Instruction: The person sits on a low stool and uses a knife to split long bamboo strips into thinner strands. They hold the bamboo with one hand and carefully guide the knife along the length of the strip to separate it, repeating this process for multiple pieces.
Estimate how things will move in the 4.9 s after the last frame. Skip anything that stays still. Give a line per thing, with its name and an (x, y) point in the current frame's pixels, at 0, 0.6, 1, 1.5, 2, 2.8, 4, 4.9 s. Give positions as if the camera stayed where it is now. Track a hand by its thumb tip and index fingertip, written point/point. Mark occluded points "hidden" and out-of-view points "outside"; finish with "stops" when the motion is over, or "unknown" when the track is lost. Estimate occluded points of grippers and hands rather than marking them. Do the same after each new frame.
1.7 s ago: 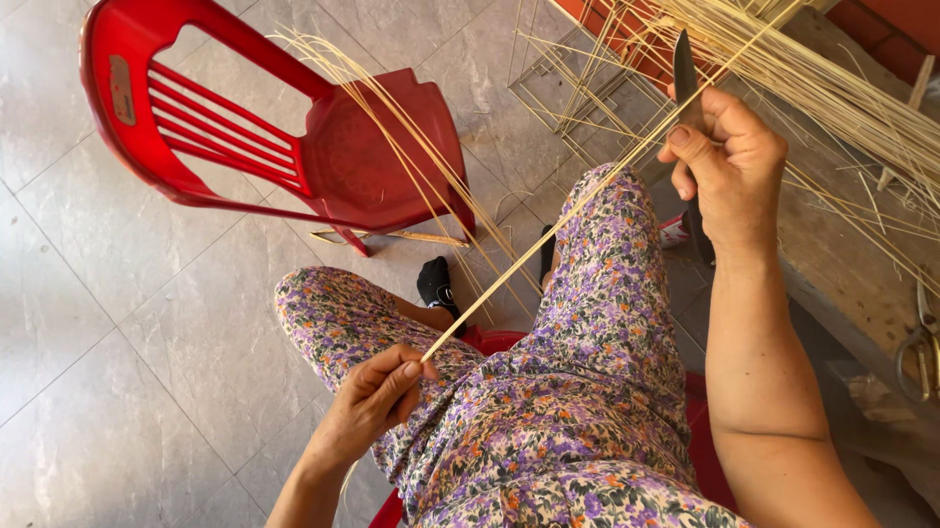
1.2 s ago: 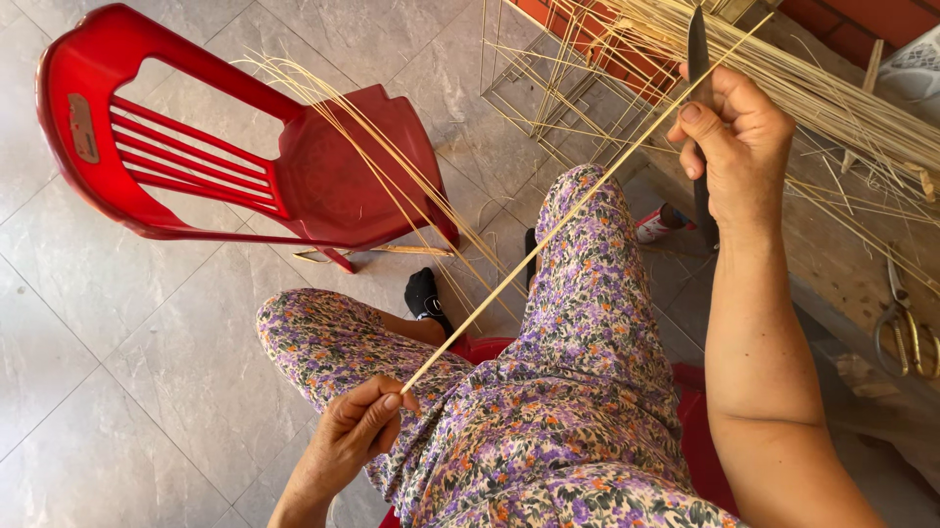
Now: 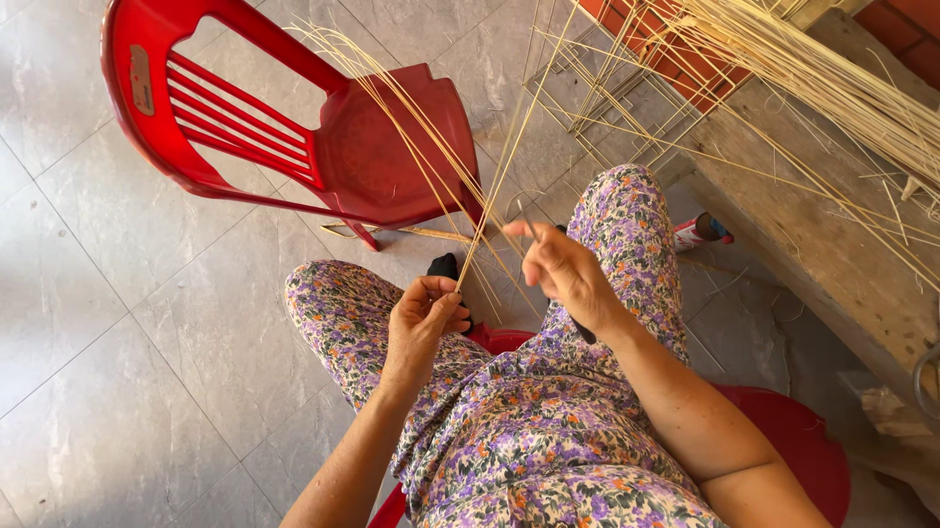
black-handled knife: (557, 274) (546, 290) (552, 295) (645, 248) (849, 242) (886, 338) (613, 261) (567, 330)
long thin bamboo strip: (488, 208) (518, 234) (507, 240) (489, 305) (294, 286) (362, 219) (397, 275) (407, 313)
thin bamboo strand: hidden hidden (561, 191) (555, 258) (626, 339) (646, 336) stops
left hand: (452, 293)/(455, 288) (477, 295)/(478, 294) (471, 289)/(473, 287) (463, 326)/(469, 322) (245, 353)/(259, 348) (365, 228)/(359, 217) (515, 293)/(512, 238) (508, 301)/(518, 255)
right hand: (539, 246)/(510, 231) (509, 268)/(506, 270) (515, 261)/(513, 269) (622, 215)/(617, 214) (844, 190)/(835, 198) (886, 264)/(874, 271) (561, 258)/(550, 251) (577, 311)/(539, 256)

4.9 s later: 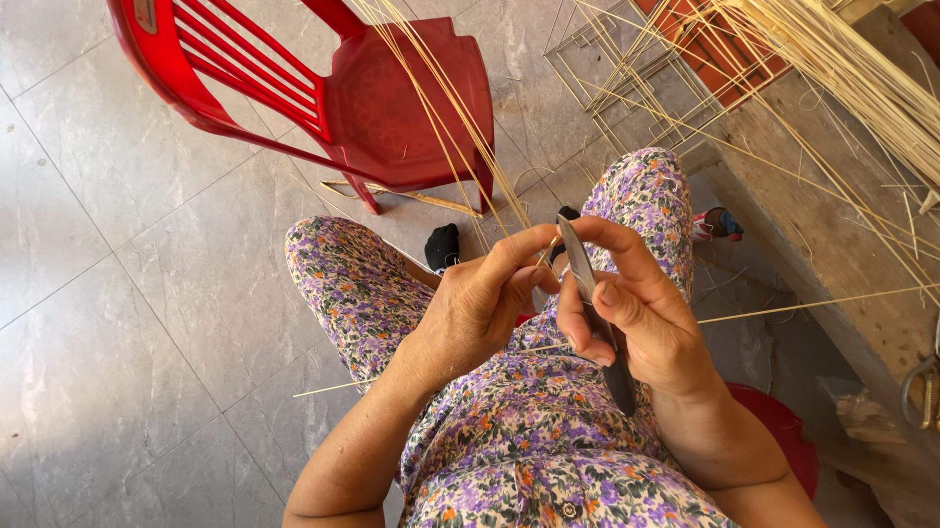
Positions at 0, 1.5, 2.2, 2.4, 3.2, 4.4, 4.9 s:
black-handled knife: (593, 305) (583, 308) (572, 297) (573, 301) (577, 313) (574, 320) outside
long thin bamboo strip: (426, 271) (421, 251) (402, 249) (407, 257) (417, 274) (515, 254) (544, 150)
left hand: (531, 271)/(550, 223) (517, 271)/(547, 224) (503, 263)/(540, 214) (497, 268)/(533, 217) (511, 268)/(526, 236) (513, 262)/(515, 243) (512, 268)/(518, 252)
right hand: (608, 286)/(571, 226) (595, 290)/(556, 245) (584, 276)/(550, 228) (579, 274)/(543, 228) (577, 282)/(540, 239) (564, 277)/(525, 243) (898, 286)/outside

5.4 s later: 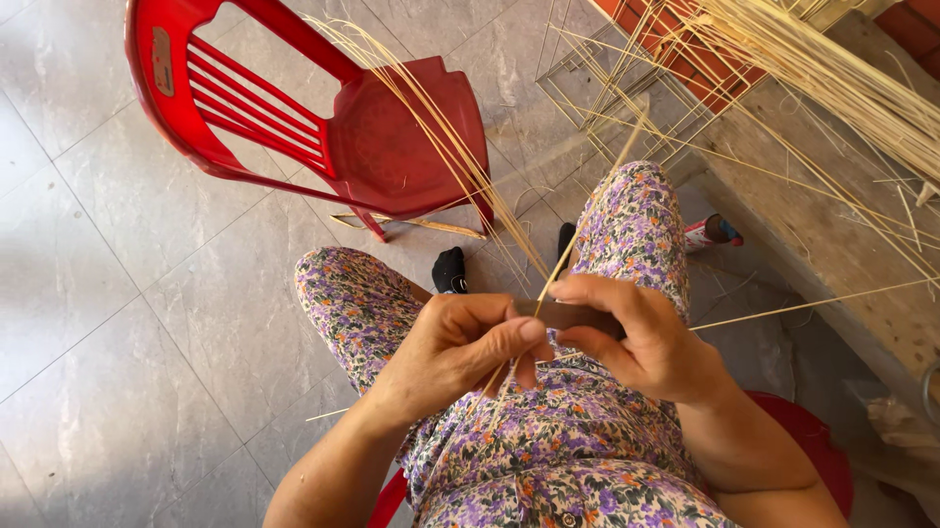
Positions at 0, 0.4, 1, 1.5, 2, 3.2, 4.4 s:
black-handled knife: (590, 317) (602, 267) (548, 281) (541, 280) (586, 211) (548, 233) (670, 177)
long thin bamboo strip: (549, 282) (559, 270) (520, 240) (515, 240) (549, 220) (516, 216) (555, 244)
left hand: (531, 319)/(544, 354) (485, 386)/(487, 418) (462, 333)/(499, 321) (471, 331)/(491, 362) (464, 341)/(496, 340) (474, 277)/(497, 284) (463, 355)/(479, 365)
right hand: (563, 340)/(564, 291) (585, 278)/(572, 221) (522, 295)/(517, 231) (534, 284)/(521, 239) (569, 229)/(565, 176) (529, 242)/(521, 197) (659, 142)/(662, 97)

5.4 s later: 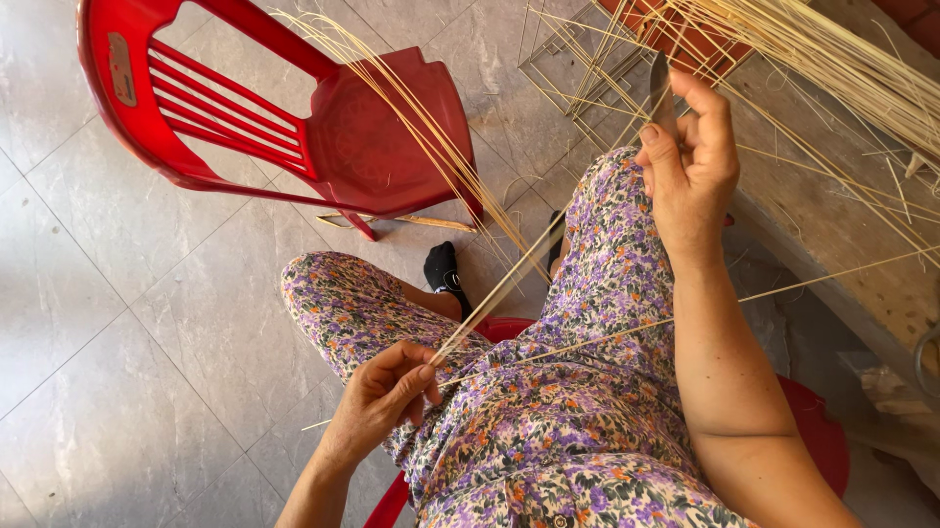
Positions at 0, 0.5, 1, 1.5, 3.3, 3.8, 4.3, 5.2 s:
black-handled knife: (665, 132) (566, 216) (587, 203) (753, 143) hidden hidden outside (761, 221)
long thin bamboo strip: (529, 257) (528, 218) (536, 209) (545, 195) (311, 225) (486, 289) (459, 264) (414, 204)
thin bamboo strand: hidden hidden hidden (567, 221) hidden (769, 198) (762, 218) (543, 154)
left hand: (424, 363)/(440, 363) (510, 265)/(526, 249) (493, 248)/(515, 257) (431, 276)/(448, 283) (289, 276)/(307, 272) (473, 299)/(479, 303) (450, 303)/(454, 310) (416, 276)/(432, 284)
right hand: (644, 125)/(670, 87) (542, 221)/(552, 175) (568, 213)/(573, 170) (745, 117)/(769, 86) unknown

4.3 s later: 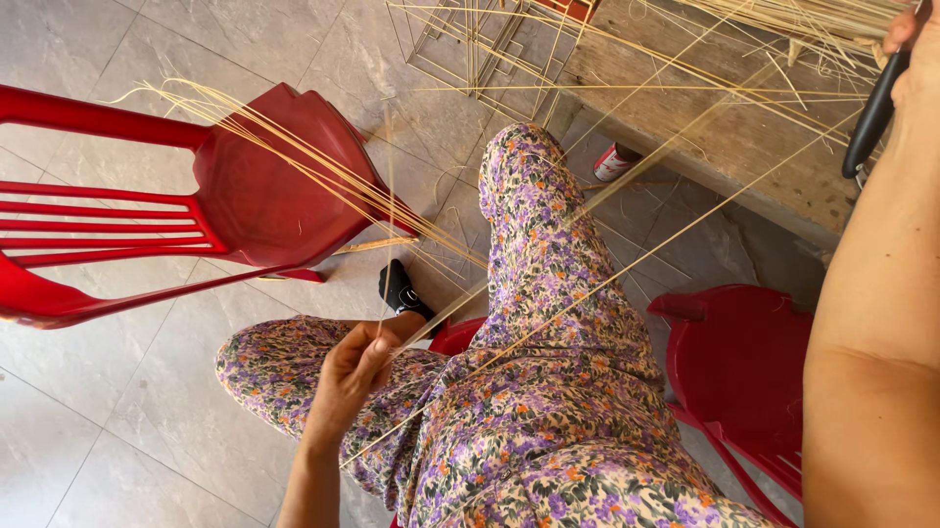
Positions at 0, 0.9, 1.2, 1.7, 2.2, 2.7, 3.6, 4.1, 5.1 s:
black-handled knife: (881, 95) (642, 167) (489, 233) (440, 264) (490, 158) (469, 226) (554, 173) (513, 231) (487, 198)
long thin bamboo strip: (383, 301) (311, 261) (396, 280) (367, 274) (245, 300) (291, 290) (145, 296) (433, 249) (443, 232)
thin bamboo strand: (646, 161) (422, 168) (432, 245) (393, 218) (429, 175) (395, 228) (410, 276) (440, 229) (598, 215)
left hand: (387, 342)/(396, 347) (339, 331)/(360, 332) (392, 326)/(410, 325) (371, 301)/(392, 299) (266, 343)/(286, 337) (329, 360)/(339, 356) (209, 399)/(222, 382) (436, 263)/(448, 253) (448, 271)/(453, 277)
right hand: outside (605, 143)/(586, 119) (440, 203)/(431, 209) (386, 244)/(383, 254) (442, 116)/(446, 130) (423, 176)/(420, 183) (514, 146)/(510, 157) (479, 205)/(452, 195) (471, 195)/(457, 159)

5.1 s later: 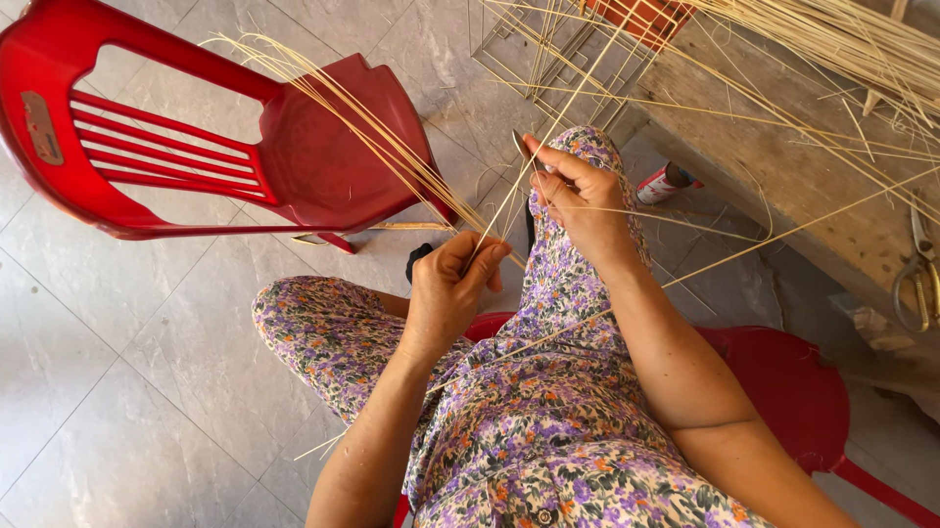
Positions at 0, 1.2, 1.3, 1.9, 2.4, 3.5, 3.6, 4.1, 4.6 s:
black-handled knife: (551, 183) (512, 281) (513, 277) (908, 146) hidden (647, 181) (638, 202) (639, 179) (652, 137)
long thin bamboo strip: (502, 208) (470, 149) (475, 144) (364, 175) (428, 211) (455, 217) (463, 210) (486, 206) (488, 200)
thin bamboo strand: (661, 217) (480, 157) (488, 134) (723, 79) hidden hidden hidden hidden hidden
left hand: (503, 246)/(505, 253) (474, 199)/(478, 187) (486, 193)/(487, 175) (371, 228)/(385, 213) (421, 235)/(429, 218) (386, 280)/(389, 278) (385, 280)/(389, 277) (380, 286)/(385, 282) (376, 282)/(379, 280)
right hand: (536, 177)/(529, 140) (461, 270)/(450, 260) (465, 260)/(462, 262) outside unknown

